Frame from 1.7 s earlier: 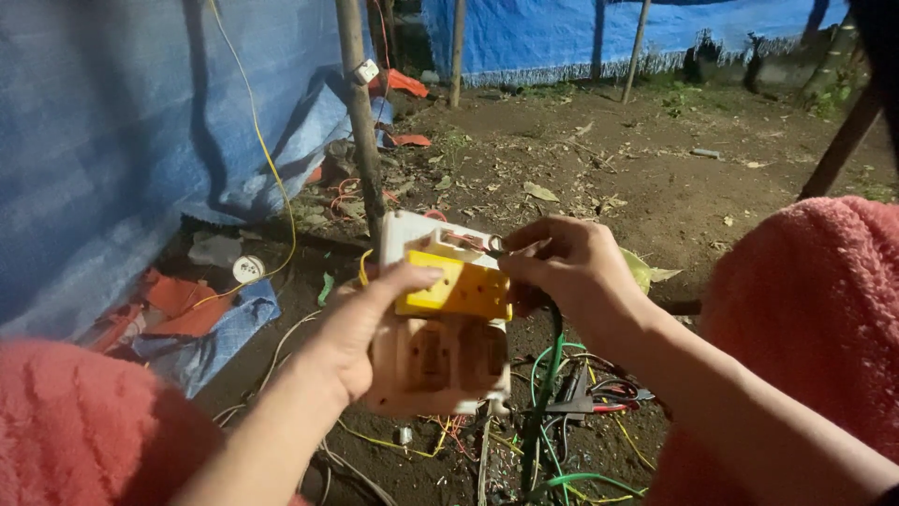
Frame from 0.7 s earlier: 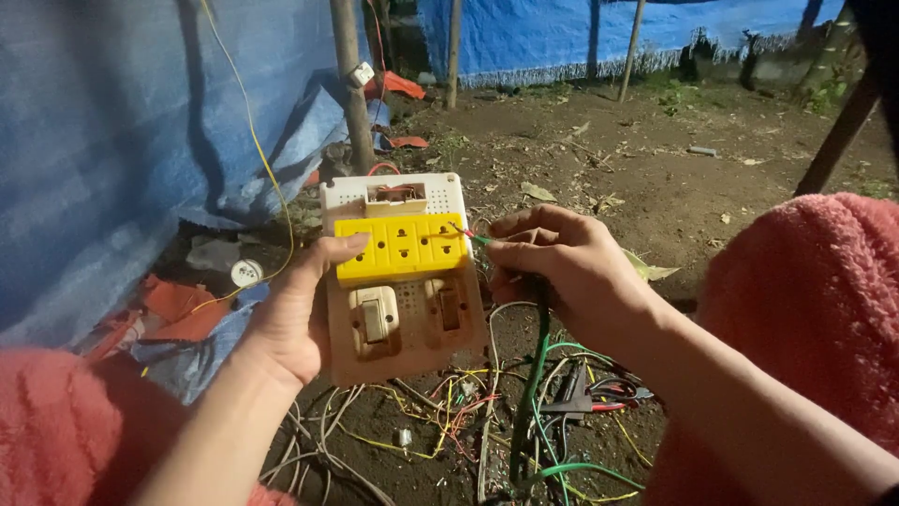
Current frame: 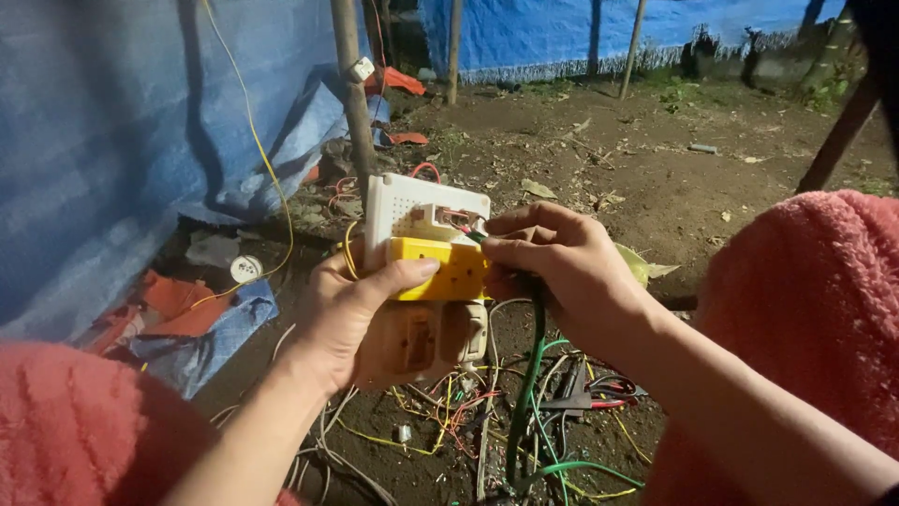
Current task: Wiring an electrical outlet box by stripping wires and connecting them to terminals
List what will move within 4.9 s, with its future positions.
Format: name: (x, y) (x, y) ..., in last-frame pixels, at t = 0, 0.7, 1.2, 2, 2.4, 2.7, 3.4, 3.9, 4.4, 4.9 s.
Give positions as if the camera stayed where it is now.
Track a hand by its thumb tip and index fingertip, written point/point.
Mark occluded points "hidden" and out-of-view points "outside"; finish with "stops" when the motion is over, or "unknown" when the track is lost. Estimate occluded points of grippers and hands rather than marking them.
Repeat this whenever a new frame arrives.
white outlet box with yellow socket: (426, 281) (423, 276) (418, 294) (441, 311) (444, 307) (437, 295) (439, 289) (438, 294) (447, 301) (446, 296)
green cable: (528, 387) (529, 394) (531, 396) (539, 401) (539, 399) (529, 397) (529, 400) (544, 405) (536, 405) (529, 402)
left hand: (420, 276)/(416, 249) (436, 293)/(421, 256) (419, 283)/(410, 267) (474, 303)/(451, 290) (444, 294)/(439, 270) (420, 259)/(416, 251) (393, 272)/(406, 244) (408, 285)/(410, 265) (422, 291)/(412, 274) (433, 288)/(426, 267)
right hand: (498, 245)/(490, 229) (491, 263)/(489, 251) (492, 263)/(490, 254) (494, 268)/(502, 256) (498, 259)/(507, 250) (505, 240)/(509, 218) (502, 244)/(499, 221) (503, 249)/(499, 244) (499, 250)/(493, 239) (509, 255)/(494, 201)

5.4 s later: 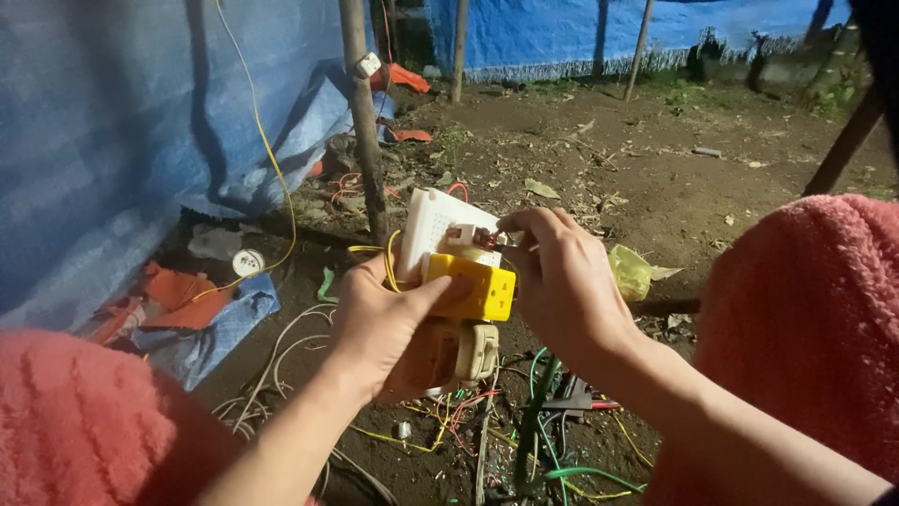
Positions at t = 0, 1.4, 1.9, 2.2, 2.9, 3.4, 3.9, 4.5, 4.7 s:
white outlet box with yellow socket: (452, 292) (445, 300) (449, 303) (445, 305) (428, 269) (431, 275) (440, 289) (449, 294) (455, 302)
left hand: (448, 290)/(441, 265) (427, 284)/(417, 269) (432, 277)/(428, 267) (432, 285)/(432, 275) (359, 252)/(392, 260) (403, 257)/(415, 239) (439, 286)/(436, 252) (450, 286)/(438, 258) (452, 295)/(441, 273)
right hand: (526, 256)/(511, 229) (517, 262)/(498, 231) (511, 259)/(496, 226) (487, 258)/(472, 221) (514, 229)/(501, 205) (517, 228)/(496, 203) (505, 250)/(492, 229) (515, 265)/(509, 239) (515, 260)/(503, 238)

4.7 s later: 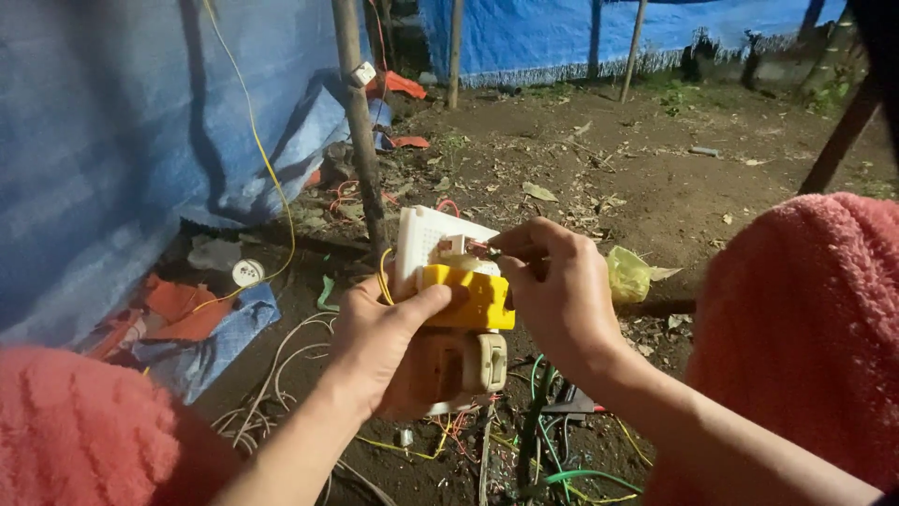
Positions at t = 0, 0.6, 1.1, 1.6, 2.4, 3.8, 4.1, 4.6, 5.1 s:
white outlet box with yellow socket: (449, 309) (428, 276) (425, 279) (433, 290) (443, 295) (444, 311) (445, 315) (446, 323) (441, 322)
green cable: (538, 408) (525, 409) (523, 414) (518, 411) (533, 413) stops
left hand: (446, 302)/(435, 281) (395, 251)/(432, 250) (394, 259)/(411, 239) (415, 284)/(404, 265) (468, 308)/(455, 270) (440, 300)/(436, 275) (436, 294)/(431, 277) (429, 295)/(428, 290) (434, 297)/(433, 283)
right hand: (507, 267)/(495, 245) (512, 235)/(500, 211) (499, 242)/(493, 214) (498, 261)/(490, 231) (507, 272)/(493, 254) (504, 272)/(494, 257) (508, 270)/(494, 256) (505, 271)/(489, 259) (516, 273)/(492, 256)

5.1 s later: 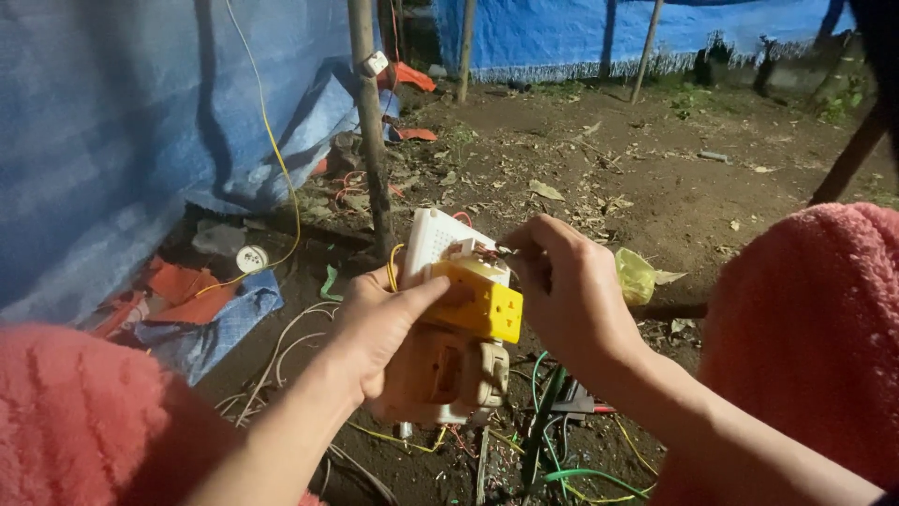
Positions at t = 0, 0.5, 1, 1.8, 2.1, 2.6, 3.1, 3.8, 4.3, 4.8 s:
white outlet box with yellow socket: (449, 316) (436, 310) (421, 283) (441, 303) (445, 308) (451, 315) (454, 313) (462, 308) (466, 290) (471, 278)
green cable: (542, 412) (549, 413) (537, 413) (547, 414) (545, 415) (545, 416) (545, 415) (546, 415) (534, 407) (526, 397)
left hand: (444, 290)/(442, 276) (413, 273)/(421, 271) (379, 252)/(405, 245) (424, 285)/(431, 266) (428, 287)/(428, 271) (442, 294)/(439, 282) (447, 300)/(442, 285) (455, 313)/(458, 305) (491, 289)/(467, 286) (483, 295)/(470, 265)
right hand: (528, 269)/(505, 251) (518, 261)/(504, 248) (511, 253)/(502, 232) (523, 261)/(510, 246) (525, 266)/(508, 252) (526, 277)/(510, 256) (511, 270)/(499, 260) (510, 271)/(523, 230) (513, 260)/(527, 247) (531, 221)/(520, 248)

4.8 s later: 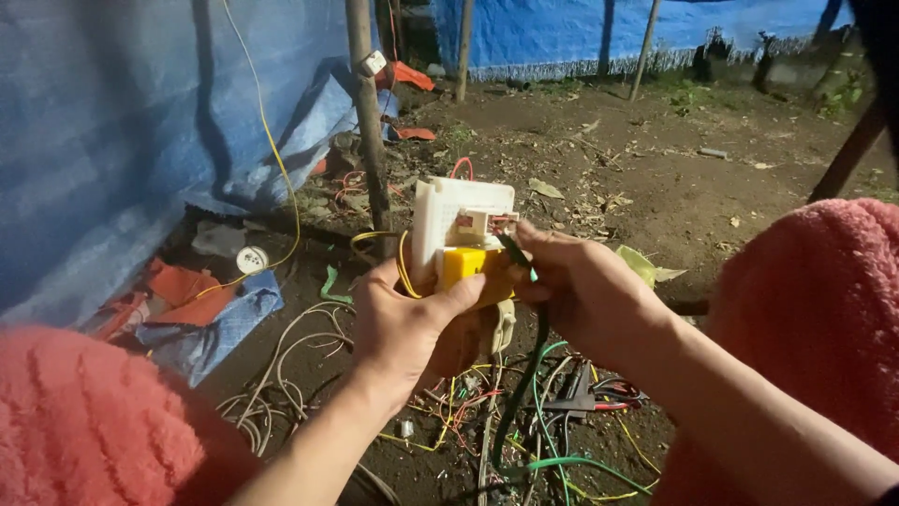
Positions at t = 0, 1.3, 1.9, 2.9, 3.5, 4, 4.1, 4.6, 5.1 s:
white outlet box with yellow socket: (464, 273) (459, 303) (451, 346) (486, 451) (494, 471) (452, 463) (438, 456) (401, 448) (406, 446)
green cable: (520, 391) (543, 412) (538, 417) outside outside outside outside outside outside
left hand: (476, 289)/(462, 260) (478, 330)/(459, 317) (466, 336)/(451, 317) (500, 426)/(469, 428) (531, 477)/(459, 400) (482, 454)/(418, 406) (453, 437)/(406, 410) (410, 427)/(366, 398) (417, 432)/(373, 398)
right hand: (523, 215)/(512, 243) (502, 300)/(513, 311) (528, 320)/(511, 319) (530, 489)/(528, 497) (531, 456)/(523, 471) (488, 422)/(489, 457) (492, 398)/(477, 439) (616, 473)/(616, 453) (582, 467)/(596, 441)

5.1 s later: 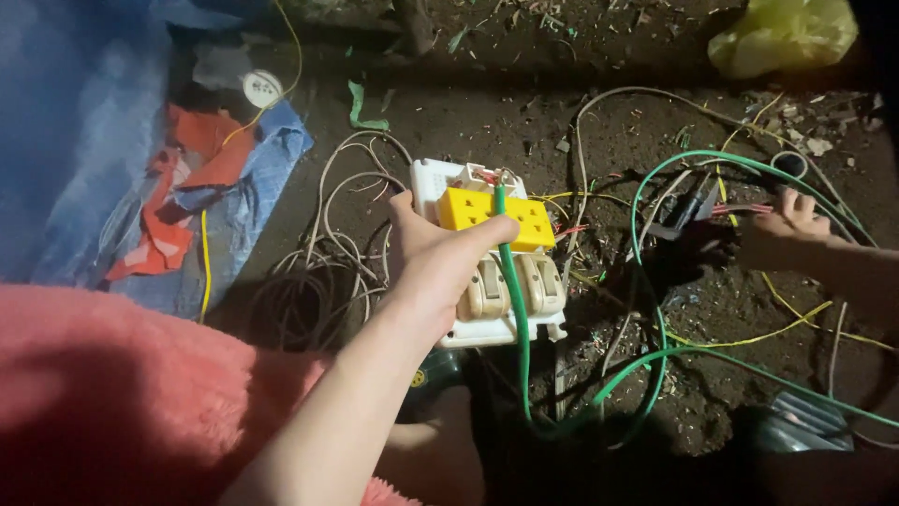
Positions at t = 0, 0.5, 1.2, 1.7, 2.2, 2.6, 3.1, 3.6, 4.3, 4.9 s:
white outlet box with yellow socket: (489, 252) (493, 264) (510, 246) (486, 150) outside outside (380, 36) (491, 127) (515, 125) (443, 134)
green cable: (527, 401) (521, 408) (517, 401) (530, 393) (488, 385) (522, 457) (525, 505) (497, 493) (516, 431) (514, 409)
red-handled pliers: (733, 211) (739, 230) (741, 215) (865, 173) hidden hidden hidden hidden hidden hidden
left hand: (503, 236)/(438, 194) (509, 250)/(447, 206) (533, 236)/(461, 178) (525, 146)/(406, 50) outside unknown
right hand: (698, 258)/(720, 229) (740, 237)/(730, 251) (765, 224)/(753, 224) (820, 165)/(818, 163) outside (816, 479)/(773, 393) (867, 357)/(869, 325) outside unknown

